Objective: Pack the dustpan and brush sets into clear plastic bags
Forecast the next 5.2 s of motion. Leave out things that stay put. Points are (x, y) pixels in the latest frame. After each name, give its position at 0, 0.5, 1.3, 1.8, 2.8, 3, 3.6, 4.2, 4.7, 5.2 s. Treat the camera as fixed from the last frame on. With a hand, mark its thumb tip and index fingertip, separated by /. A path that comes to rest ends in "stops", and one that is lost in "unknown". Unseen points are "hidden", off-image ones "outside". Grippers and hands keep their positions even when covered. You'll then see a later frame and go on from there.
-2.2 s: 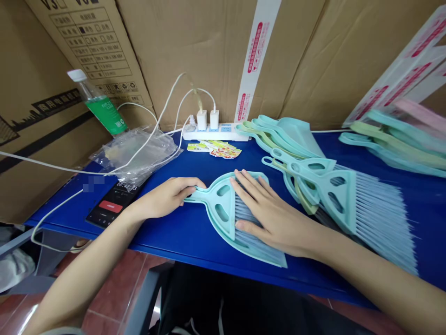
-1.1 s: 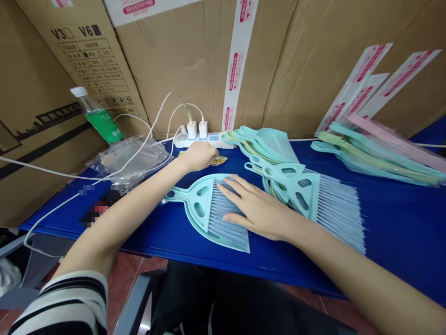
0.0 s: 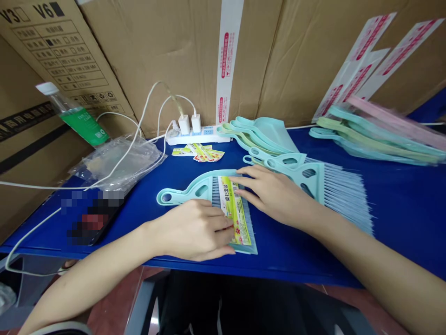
mint green dustpan and brush set: (215, 203) (215, 203) (220, 195) (228, 191) (230, 195) stops
yellow-green paper label: (235, 210) (235, 209) (242, 204) (251, 200) (247, 196) stops
clear plastic bag: (118, 165) (118, 165) (118, 165) (118, 165) (118, 166) (117, 166) (134, 172) (131, 176) (116, 166) (115, 156)
left hand: (234, 248)/(229, 238) (237, 258)/(224, 236) (243, 246)/(229, 224) (254, 239)/(239, 217) (158, 166)/(158, 165) (154, 165)/(160, 164) (152, 202)/(167, 209) (153, 206)/(163, 184) (140, 173)/(149, 174) (154, 162)/(143, 157)
right hand: (235, 186)/(226, 184) (238, 184)/(232, 181) (236, 184)/(225, 169) (243, 177)/(227, 166) (274, 185)/(237, 160) (277, 182)/(238, 159) (279, 182)/(238, 159) (273, 181)/(238, 164) (274, 184)/(238, 166) (278, 184)/(239, 170)

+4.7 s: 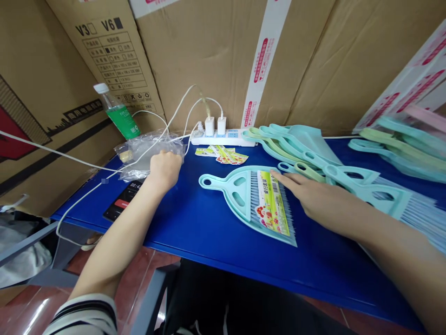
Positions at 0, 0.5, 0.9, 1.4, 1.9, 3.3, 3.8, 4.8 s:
mint green dustpan and brush set: (252, 199) (252, 199) (252, 199) (252, 199) (252, 199) (258, 192) (259, 189) (270, 196)
yellow-green paper label: (272, 203) (272, 203) (272, 203) (272, 203) (272, 203) (280, 193) (283, 191) (296, 194)
clear plastic bag: (150, 156) (151, 148) (173, 160) (190, 181) (183, 187) (188, 186) (200, 188) (203, 192)
left hand: (168, 165)/(174, 168) (182, 157)/(171, 151) (180, 178)/(178, 179) (191, 185)/(191, 194) (213, 190)/(218, 176) (202, 175)/(202, 166) (212, 178)/(218, 171) (213, 186)/(213, 191)
right hand: (303, 193)/(263, 170) (308, 194)/(264, 175) (295, 188)/(262, 170) (284, 184)/(267, 172) (279, 183)/(263, 168) (282, 186)/(292, 149) (285, 183)/(299, 153) (290, 191)/(296, 151)

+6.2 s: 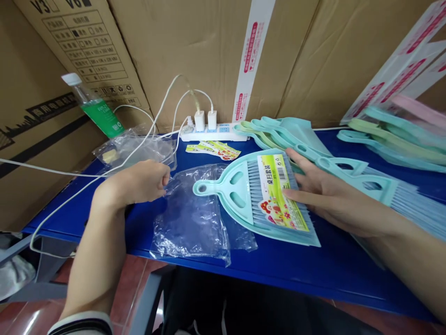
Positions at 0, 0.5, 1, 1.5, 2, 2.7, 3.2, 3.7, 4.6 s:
mint green dustpan and brush set: (255, 195) (256, 192) (258, 193) (252, 196) (247, 196) (243, 198) (242, 197) (228, 197) (223, 196)
yellow-green paper label: (279, 193) (282, 190) (285, 191) (277, 196) (271, 198) (269, 201) (265, 198) (248, 198) (241, 197)
clear plastic bag: (197, 214) (204, 215) (211, 208) (215, 208) (212, 207) (211, 204) stops
left hand: (156, 188)/(159, 188) (173, 194)/(166, 191) (182, 190)/(177, 188) (185, 186)/(180, 183) (188, 187)/(181, 180) (178, 187)/(182, 179) (179, 189)/(180, 180) (170, 184)/(172, 177) (168, 186)/(168, 179)
right hand: (274, 196)/(283, 150) (278, 194)/(285, 148) (278, 193)/(285, 146) (273, 192)/(285, 150) (265, 190)/(279, 156) (264, 192)/(270, 156) (259, 199)/(255, 186) (265, 190)/(257, 168) (253, 201)/(241, 189)

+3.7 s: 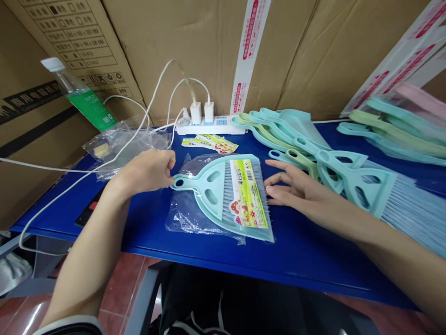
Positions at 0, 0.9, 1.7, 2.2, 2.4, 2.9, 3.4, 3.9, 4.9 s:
mint green dustpan and brush set: (225, 193) (220, 191) (206, 191) (204, 197) (204, 197) (207, 196) (217, 191) (223, 189) (229, 183)
yellow-green paper label: (246, 194) (238, 192) (221, 192) (218, 199) (217, 199) (219, 200) (222, 199) (226, 198) (240, 195)
clear plastic bag: (209, 200) (211, 199) (212, 200) (214, 206) (214, 206) (214, 206) (225, 204) (231, 201) (237, 200)
left hand: (165, 180)/(167, 173) (163, 181)/(162, 174) (151, 178)/(151, 171) (158, 163)/(166, 165) (163, 176)/(180, 176) (171, 170)/(186, 176) (184, 157)/(190, 151) (203, 165)/(209, 157) (218, 222)/(232, 223)
right hand: (263, 185)/(255, 162) (250, 196)/(238, 184) (259, 196)/(241, 192) (261, 185)/(252, 180) (259, 181)/(248, 171) (263, 187)/(253, 183) (270, 195)/(267, 187) (273, 201)/(254, 177) unknown

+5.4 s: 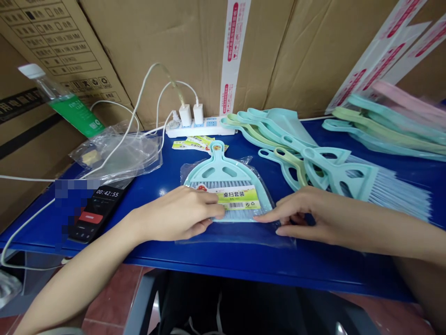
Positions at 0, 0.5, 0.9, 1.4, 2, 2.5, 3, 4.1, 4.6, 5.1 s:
left hand: (208, 219)/(211, 227) (204, 222)/(200, 229) (204, 221)/(200, 230) (201, 223)/(199, 232) (189, 194)/(188, 204) (190, 163)/(197, 158) (191, 203)/(192, 209) (208, 221)/(198, 228) (199, 234)/(207, 230) (207, 221)/(202, 231)
right hand: (269, 229)/(250, 229) (271, 229)/(253, 229) (263, 169)/(247, 161) (256, 161)/(243, 159) (262, 169)/(247, 159) (248, 213)/(230, 188) (244, 243)/(219, 219) (265, 222)/(256, 229) (273, 224)/(267, 233) unknown

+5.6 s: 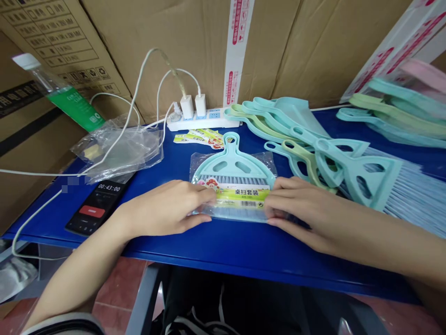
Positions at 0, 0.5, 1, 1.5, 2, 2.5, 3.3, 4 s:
left hand: (206, 217)/(210, 211) (203, 200)/(200, 205) (199, 195)/(195, 201) (195, 190)/(187, 196) (185, 190)/(193, 187) (199, 189)/(229, 198) (202, 189)/(223, 194) (180, 184)/(204, 192)
right hand: (266, 213)/(277, 229) (266, 206)/(269, 213) (263, 195)/(251, 183) (268, 191)/(250, 182) (276, 191)/(254, 188) (275, 193)/(239, 186) (274, 195)/(236, 197) (280, 194)/(252, 202)

